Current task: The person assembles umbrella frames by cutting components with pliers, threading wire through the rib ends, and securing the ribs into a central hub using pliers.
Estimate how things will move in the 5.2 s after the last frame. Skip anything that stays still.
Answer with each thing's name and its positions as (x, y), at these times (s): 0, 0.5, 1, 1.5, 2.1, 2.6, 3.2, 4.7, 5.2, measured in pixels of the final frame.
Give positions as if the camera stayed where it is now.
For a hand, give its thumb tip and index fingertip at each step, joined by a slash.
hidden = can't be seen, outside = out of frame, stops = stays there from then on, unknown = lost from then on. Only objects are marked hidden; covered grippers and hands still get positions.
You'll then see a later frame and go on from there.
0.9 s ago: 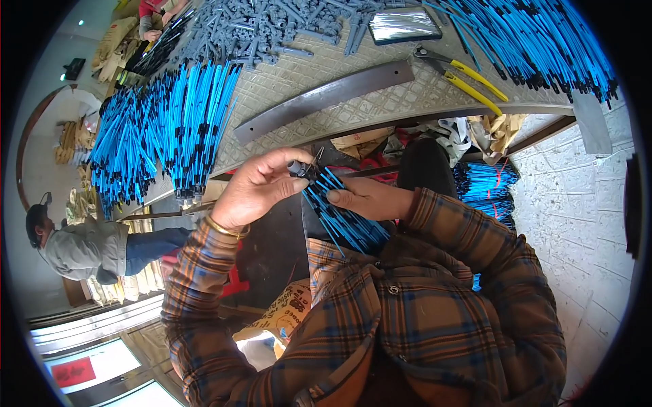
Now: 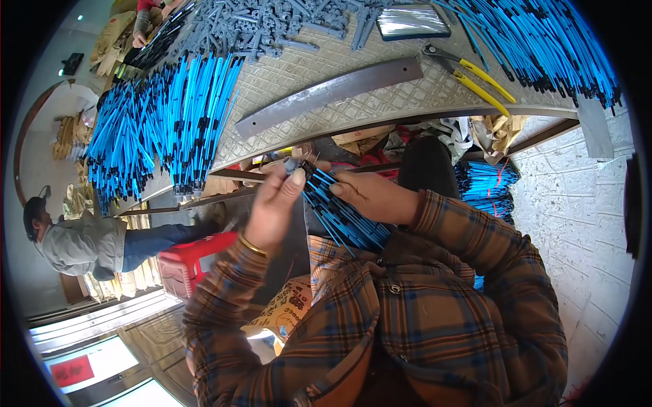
blue umbrella rib bundle with gray hub: (335, 205) (329, 208) (323, 209) (326, 222) (330, 231) (327, 228) (276, 233) (315, 208) (324, 214)
yellow-handled pliers: (464, 73) (464, 73) (464, 73) (464, 73) (464, 73) (464, 73) (464, 73) (456, 67) (375, 155)
left hand: (309, 175)/(312, 154) (307, 168)/(313, 166) (291, 180)/(305, 169) (311, 184)/(303, 181) (320, 185)/(307, 186) (309, 189)/(302, 192) (233, 226)/(224, 224) (321, 196)/(306, 189) (342, 209)/(326, 199)
right hand: (333, 192)/(333, 193) (329, 194)/(334, 187) (328, 200)/(327, 188) (335, 213)/(332, 201) (340, 218)/(338, 207) (325, 212)/(329, 194) (320, 219)/(315, 206) (464, 84)/(469, 70) (414, 149)/(411, 139)

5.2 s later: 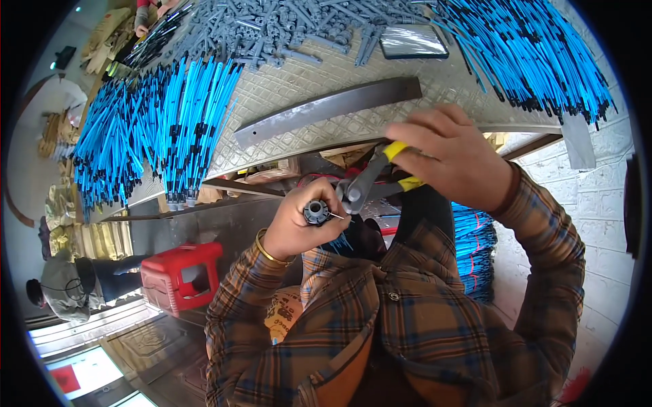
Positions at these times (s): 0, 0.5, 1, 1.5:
blue umbrella rib bundle with gray hub: (328, 226) (326, 228) (341, 234) (333, 223)
yellow-handled pliers: (385, 171) (380, 174) (385, 181) (399, 195)
left hand: (346, 221)/(331, 211) (344, 227)/(335, 215) (355, 237)/(354, 225) (351, 227)/(342, 214)
right hand: (418, 166)/(415, 157) (400, 175)/(390, 162) (400, 169)/(391, 164) (422, 211)/(413, 196)

